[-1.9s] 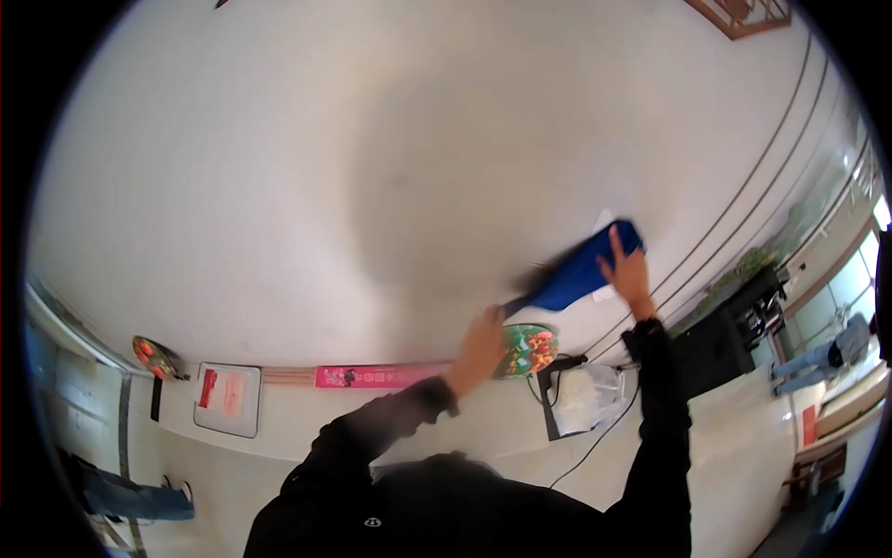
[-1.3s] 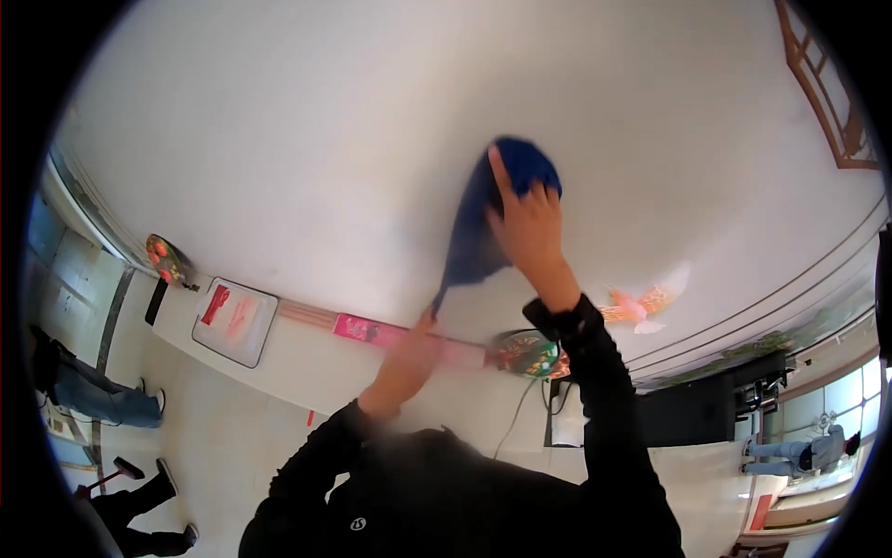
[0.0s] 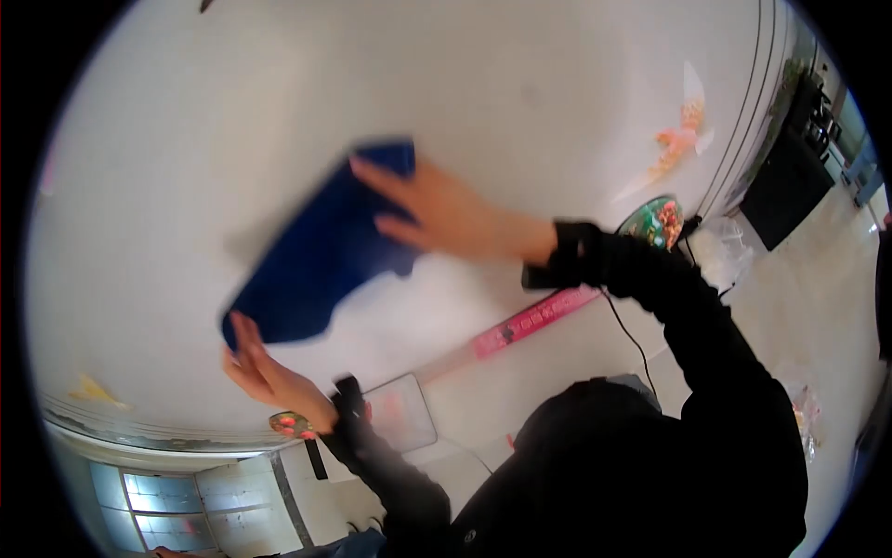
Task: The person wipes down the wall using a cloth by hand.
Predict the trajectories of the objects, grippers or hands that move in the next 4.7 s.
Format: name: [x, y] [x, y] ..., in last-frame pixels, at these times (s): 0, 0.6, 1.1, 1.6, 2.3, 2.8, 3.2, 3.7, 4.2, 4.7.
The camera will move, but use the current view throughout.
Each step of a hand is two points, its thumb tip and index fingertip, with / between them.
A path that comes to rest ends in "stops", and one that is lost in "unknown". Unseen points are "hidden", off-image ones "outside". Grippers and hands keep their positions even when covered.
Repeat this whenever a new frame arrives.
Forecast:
dark blue cloth: [323, 254] [422, 111] [510, 258] [538, 342] [470, 104] [553, 176] [591, 253] [631, 324] [628, 317] [595, 337]
left hand: [248, 349]/[227, 336] [385, 156]/[308, 168] [493, 299]/[475, 273] [506, 374]/[479, 353] [418, 135]/[351, 148] [487, 214]/[458, 208] [567, 292]/[534, 279] [611, 354]/[599, 332] [615, 338]/[599, 315] [583, 358]/[569, 338]
right hand: [385, 223]/[362, 162] [443, 46]/outside [534, 268]/[529, 264] [597, 330]/[579, 305] [513, 48]/[521, 1] [574, 158]/[565, 135] [608, 286]/[604, 257] [643, 314]/[649, 293] [640, 312]/[642, 292] [612, 329]/[620, 311]

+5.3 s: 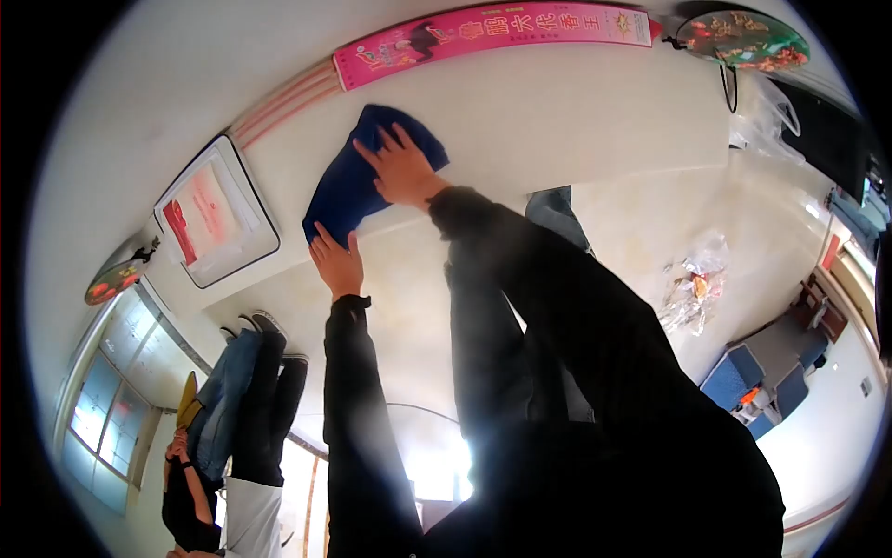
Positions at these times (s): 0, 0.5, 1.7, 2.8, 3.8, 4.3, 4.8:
dark blue cloth: [355, 174] [523, 168] [611, 157] [497, 180] [662, 119] [485, 153] [384, 195]
left hand: [350, 230]/[316, 222] [508, 172]/[487, 145] [596, 166]/[605, 133] [486, 163]/[476, 131] [647, 142]/[640, 106] [487, 209]/[458, 185] [399, 245]/[370, 231]
right hand: [376, 179]/[356, 141] [532, 194]/[543, 159] [623, 168]/[620, 167] [513, 195]/[513, 210] [666, 95]/[682, 77] [470, 146]/[464, 110] [394, 214]/[374, 191]

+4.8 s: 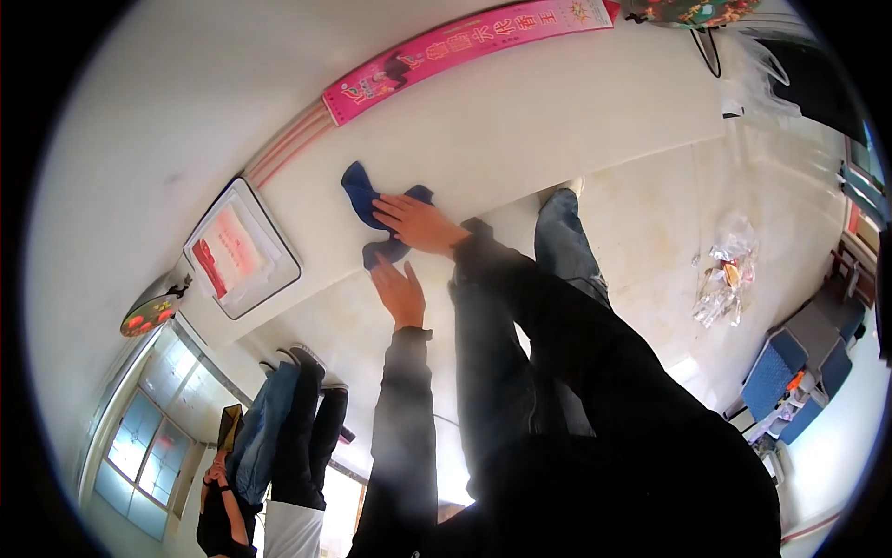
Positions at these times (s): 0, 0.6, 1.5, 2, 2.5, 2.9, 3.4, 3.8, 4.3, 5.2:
dark blue cloth: [387, 216] [658, 150] hidden hidden hidden hidden hidden hidden hidden hidden
left hand: [408, 261]/[380, 252] [635, 174]/[626, 166] unknown
right hand: [398, 232]/[376, 213] [676, 177]/[676, 153] unknown

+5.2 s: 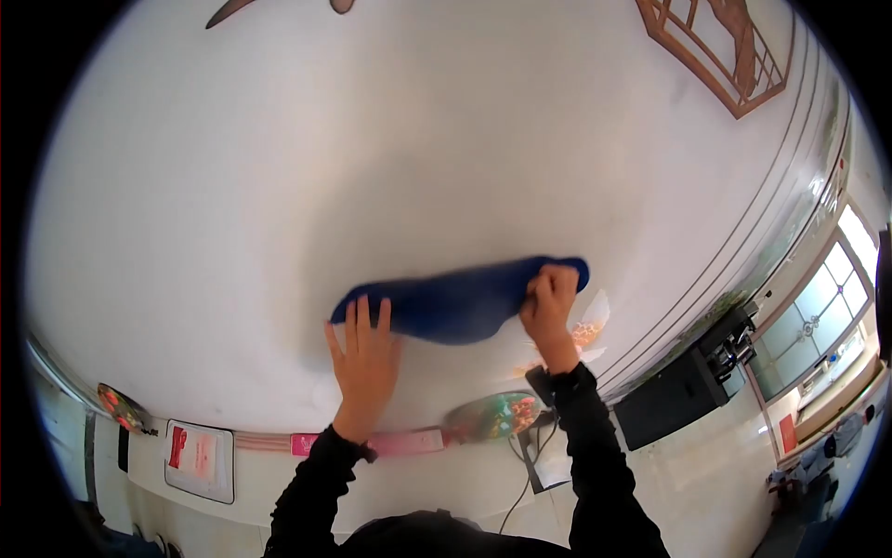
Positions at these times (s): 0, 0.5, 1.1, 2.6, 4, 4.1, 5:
dark blue cloth: [460, 303] [391, 373] [318, 375] [362, 482] [482, 249] [449, 214] [556, 144]
left hand: [395, 339]/[381, 300] [388, 378]/[380, 347] [295, 322]/[298, 296] [316, 475]/[320, 454] [376, 355]/[381, 348] [343, 350]/[356, 336] [500, 229]/[443, 188]
right hand: [535, 294]/[533, 289] [436, 439]/[417, 426] [373, 360]/[369, 327] [410, 508]/[409, 495] [487, 174]/[487, 118] [422, 134]/[407, 69] [569, 59]/outside

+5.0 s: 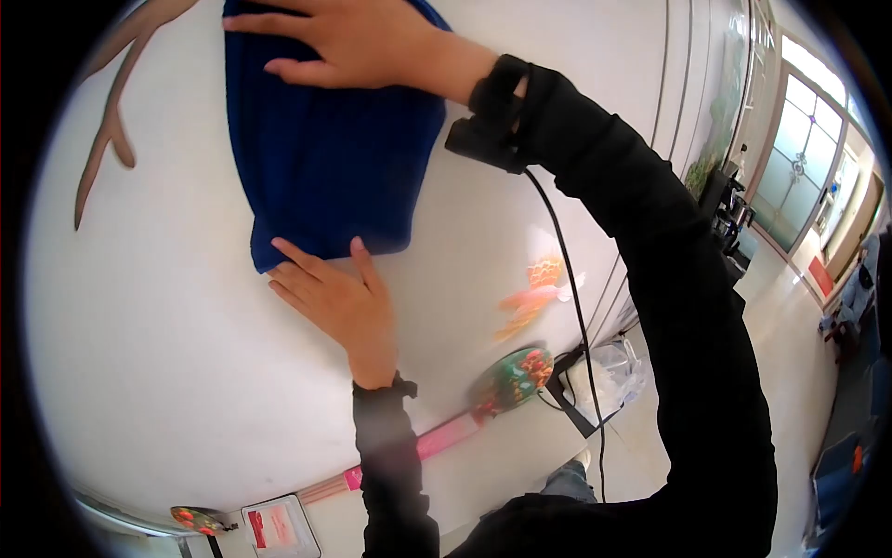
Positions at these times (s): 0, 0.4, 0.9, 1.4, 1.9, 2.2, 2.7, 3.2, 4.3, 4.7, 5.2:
dark blue cloth: [334, 139] [574, 98] [632, 155] [540, 268] [408, 364] [392, 339] [571, 111] [644, 146] [564, 291] [526, 201] [537, 202]
left hand: [350, 239]/[278, 237] [549, 176]/[507, 149] [597, 230]/[581, 201] [497, 352]/[481, 322] [416, 429]/[382, 419] [363, 374]/[322, 370] [530, 132]/[494, 104] [625, 162]/[619, 135] [511, 352]/[508, 337] [466, 292]/[448, 277] [493, 281]/[457, 262]
right hand: [283, 65]/[241, 11] [573, 30]/outside [635, 117]/[643, 89] [548, 242]/[550, 210] [397, 360]/[368, 349] [405, 332]/[378, 316] [576, 74]/[587, 38] [660, 116]/[673, 97] [588, 270]/[597, 242] [552, 163]/[567, 124] [567, 158]/[587, 116]

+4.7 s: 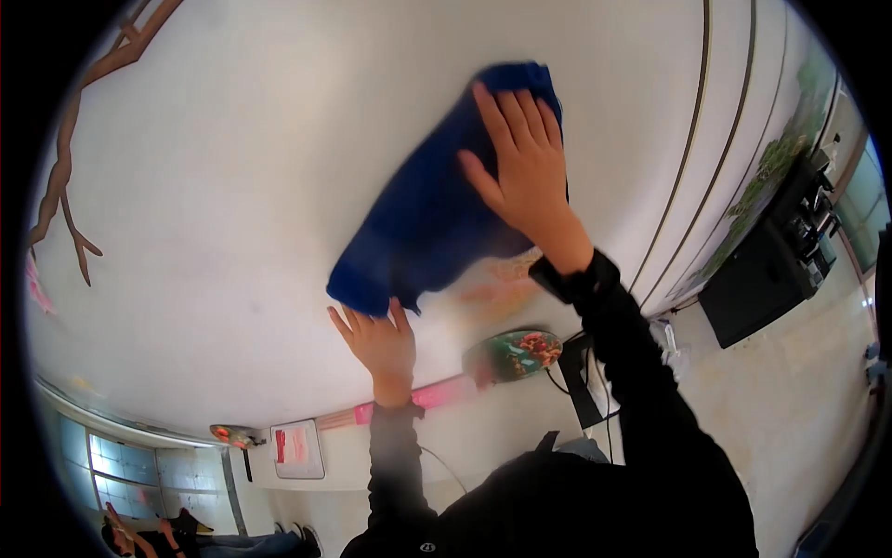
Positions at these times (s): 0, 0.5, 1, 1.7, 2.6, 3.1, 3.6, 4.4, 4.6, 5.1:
dark blue cloth: [443, 202] [442, 211] [429, 248] [456, 303] [305, 311] [394, 341] [446, 183] [637, 238] [596, 270] [446, 316]
left hand: [390, 298]/[368, 283] [411, 293]/[365, 274] [369, 279]/[325, 267] [408, 332]/[374, 325] [306, 341]/[307, 344] [385, 357]/[373, 358] [432, 175]/[373, 164] [614, 257]/[600, 233] [564, 291]/[561, 271] [399, 337]/[369, 332]
right hand: [465, 153]/[477, 91] [480, 147]/[506, 73] [498, 225]/[528, 160] [513, 294]/[535, 253] [282, 305]/[258, 280] [414, 328]/[397, 310] [552, 78]/[599, 44] [687, 206]/[706, 196] [642, 251]/[662, 242] [500, 315]/[509, 278]

